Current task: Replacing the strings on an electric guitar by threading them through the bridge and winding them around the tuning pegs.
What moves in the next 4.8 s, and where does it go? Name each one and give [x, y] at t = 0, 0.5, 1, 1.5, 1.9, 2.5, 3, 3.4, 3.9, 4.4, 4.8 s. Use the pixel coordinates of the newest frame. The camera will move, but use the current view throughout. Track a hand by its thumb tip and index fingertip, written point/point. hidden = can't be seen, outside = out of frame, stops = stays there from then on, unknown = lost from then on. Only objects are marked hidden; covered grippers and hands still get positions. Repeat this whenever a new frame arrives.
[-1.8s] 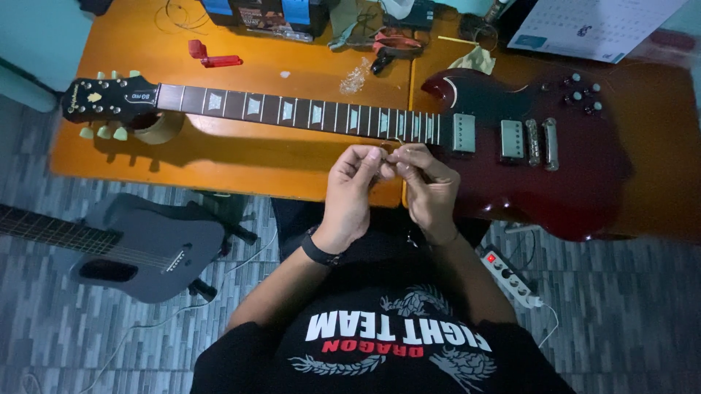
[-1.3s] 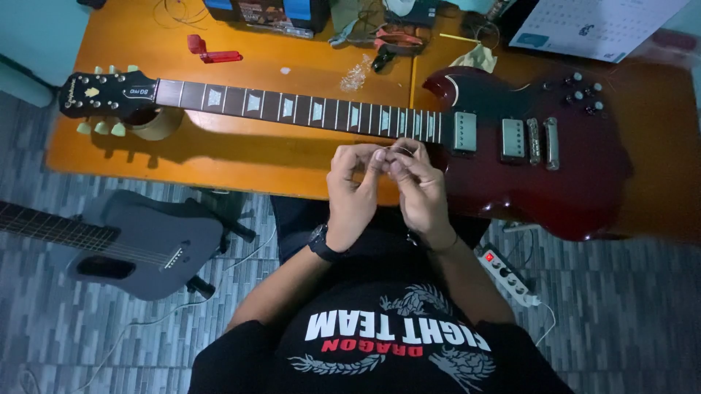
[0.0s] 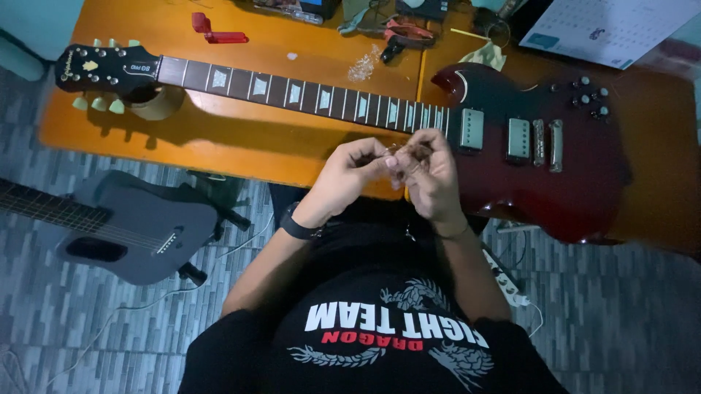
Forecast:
thin coiled guitar string: [394, 153] [387, 146] [386, 158] [391, 166] [396, 167] [372, 148] [353, 132] outside outside outside outside
left hand: [398, 160]/[399, 165] [401, 154]/[400, 158] [396, 158]/[395, 179] [391, 160]/[392, 182] [402, 173]/[407, 173] [368, 137]/[379, 148] [334, 117]/[339, 123] outside outside outside [147, 122]/[145, 118]
right hand: [404, 155]/[409, 149] [391, 162]/[404, 153] [395, 167]/[393, 160] [399, 173]/[395, 178] [397, 174]/[401, 174] [395, 157]/[396, 148] [367, 125]/[376, 107] [341, 129]/[341, 100] [338, 141]/[335, 127] [389, 135]/[386, 127] [397, 107]/[396, 92]

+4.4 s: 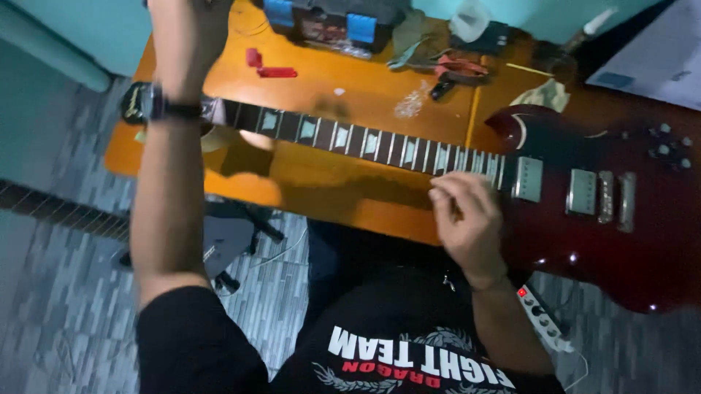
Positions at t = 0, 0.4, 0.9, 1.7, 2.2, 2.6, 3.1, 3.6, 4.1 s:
thin guitar string: hidden hidden hidden [195, 99] [184, 94] [180, 87] [182, 90] [183, 86] [188, 82]
left hand: [224, 14]/[222, 19] [200, 166]/[199, 163] [185, 86]/[183, 91] [173, 100]/[168, 97] [172, 101]/[169, 104] [182, 107]/[170, 99] [170, 103]/[167, 99] [169, 83]/[165, 84] [174, 75]/[167, 71]
right hand: [436, 192]/[432, 184] [446, 161]/[445, 144] [362, 145]/[365, 127] [203, 108]/[203, 97] [192, 89]/[194, 88] [194, 85]/[197, 92] [189, 89]/[196, 91] [190, 85]/[196, 88] [197, 87]/[190, 92]

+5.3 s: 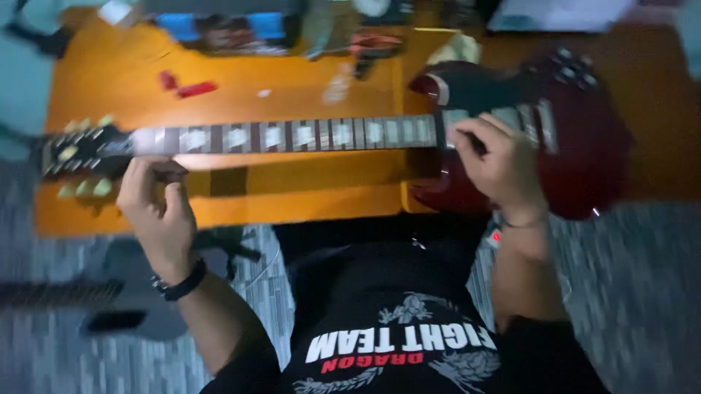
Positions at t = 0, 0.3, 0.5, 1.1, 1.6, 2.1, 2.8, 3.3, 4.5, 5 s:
thin guitar string: [318, 137] [369, 106] [372, 89] [534, 119] [527, 115] [530, 113] [519, 114] [564, 124] [632, 140] [559, 152]
left hand: [171, 185]/[181, 179] [179, 64]/[185, 86] [203, 31]/[191, 0] [519, 112]/[538, 108] [514, 105]/[510, 109] [513, 118]/[515, 111] [503, 110]/[505, 119] [508, 109]/[512, 113] [617, 142]/[626, 136] [587, 164]/[586, 150]
right hand: [453, 134]/[451, 129] [563, 127]/[561, 110] [552, 137]/[555, 126] [541, 146]/[537, 123] [541, 122]/[530, 117] [541, 122]/[534, 125] [541, 121]/[531, 117] [605, 132]/[605, 126] [632, 153]/[622, 141] [511, 168]/[517, 157]

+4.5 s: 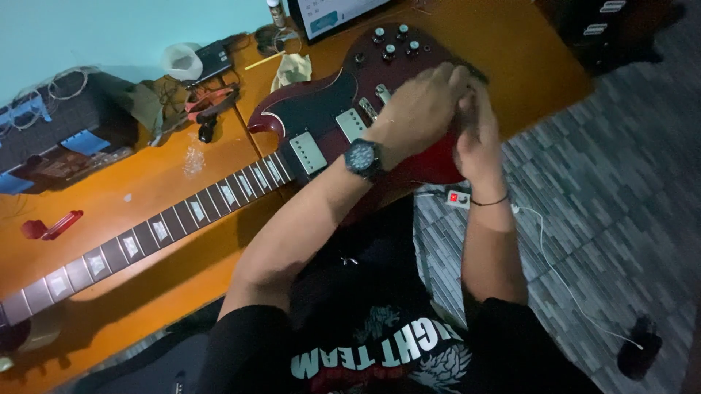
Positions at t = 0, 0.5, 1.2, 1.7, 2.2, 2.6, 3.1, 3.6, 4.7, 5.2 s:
thin guitar string: [466, 88] [379, 145] [267, 176] [233, 209] [213, 235] [246, 247] [263, 263] [236, 236] [237, 272] [237, 262]
left hand: [455, 94]/[465, 82] [381, 162]/[381, 144] [82, 312]/[135, 303] outside/[19, 288] [170, 241]/[188, 236] [204, 276]/[216, 261] [268, 297]/[268, 253] [197, 269]/[212, 262] [223, 280]/[242, 274] [202, 287]/[218, 281]
right hand: [462, 106]/[459, 92] [360, 170]/[365, 155] [428, 71]/[417, 72] [458, 118]/[451, 118] [248, 257]/[227, 223] [272, 262]/[277, 254] [269, 281]/[288, 274] [278, 216]/[270, 210] [257, 270]/[253, 270] [271, 243]/[263, 239]

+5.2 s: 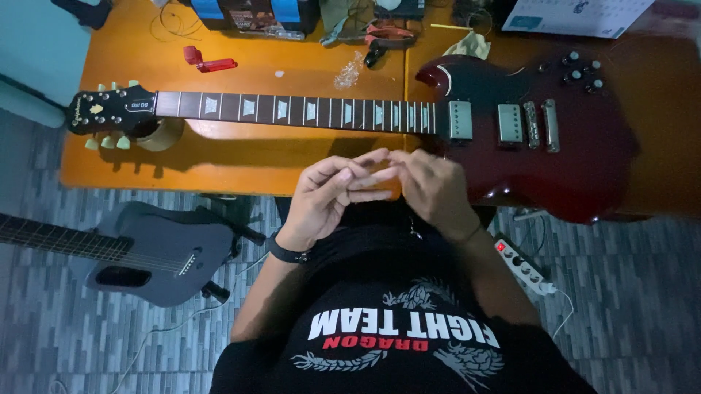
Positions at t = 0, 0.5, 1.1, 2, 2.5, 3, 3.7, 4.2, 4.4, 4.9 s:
thin guitar string: [375, 170] [383, 178] [370, 182] [368, 184] [395, 206] [390, 209] [378, 186] [376, 188] [378, 189] [382, 194]
left hand: [351, 170]/[365, 173] [381, 188]/[387, 188] [354, 182]/[362, 182] [355, 180]/[360, 176] [399, 207]/[401, 214] [388, 212]/[389, 225] [372, 186]/[379, 181] [363, 183]/[367, 173] [367, 188]/[374, 174] [372, 189]/[377, 196]
right hand: [399, 174]/[391, 167] [385, 202]/[399, 207] [386, 192]/[381, 186] [394, 198]/[382, 194] [403, 206]/[388, 186] [387, 229]/[375, 182] [393, 184]/[376, 175] [396, 186]/[391, 196] [400, 179]/[395, 194] [396, 184]/[390, 194]

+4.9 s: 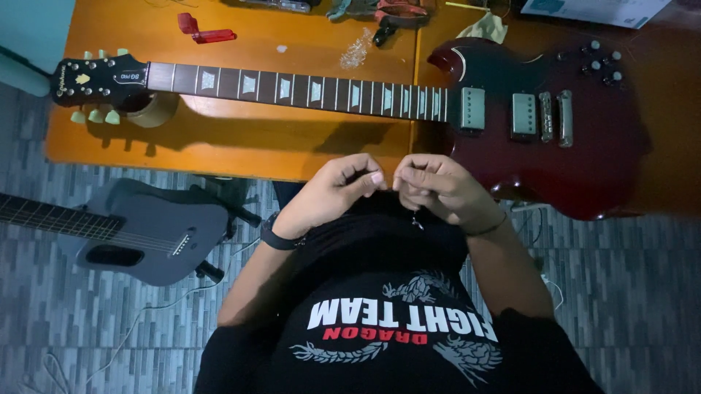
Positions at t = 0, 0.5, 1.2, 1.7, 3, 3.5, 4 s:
thin guitar string: [389, 182] [390, 182] [390, 168] [375, 158] [381, 162] [373, 168] [372, 173]
left hand: [380, 176]/[384, 184] [379, 181]/[387, 186] [388, 187]/[389, 179] [370, 149]/[370, 136] [382, 168]/[375, 169] [362, 158]/[379, 149] [373, 172]/[372, 172]
right hand: [404, 172]/[397, 182] [406, 178]/[400, 182] [406, 164]/[398, 164] [391, 172]/[382, 172] [396, 163]/[387, 164] [383, 170]/[377, 170] [382, 172]/[379, 173]

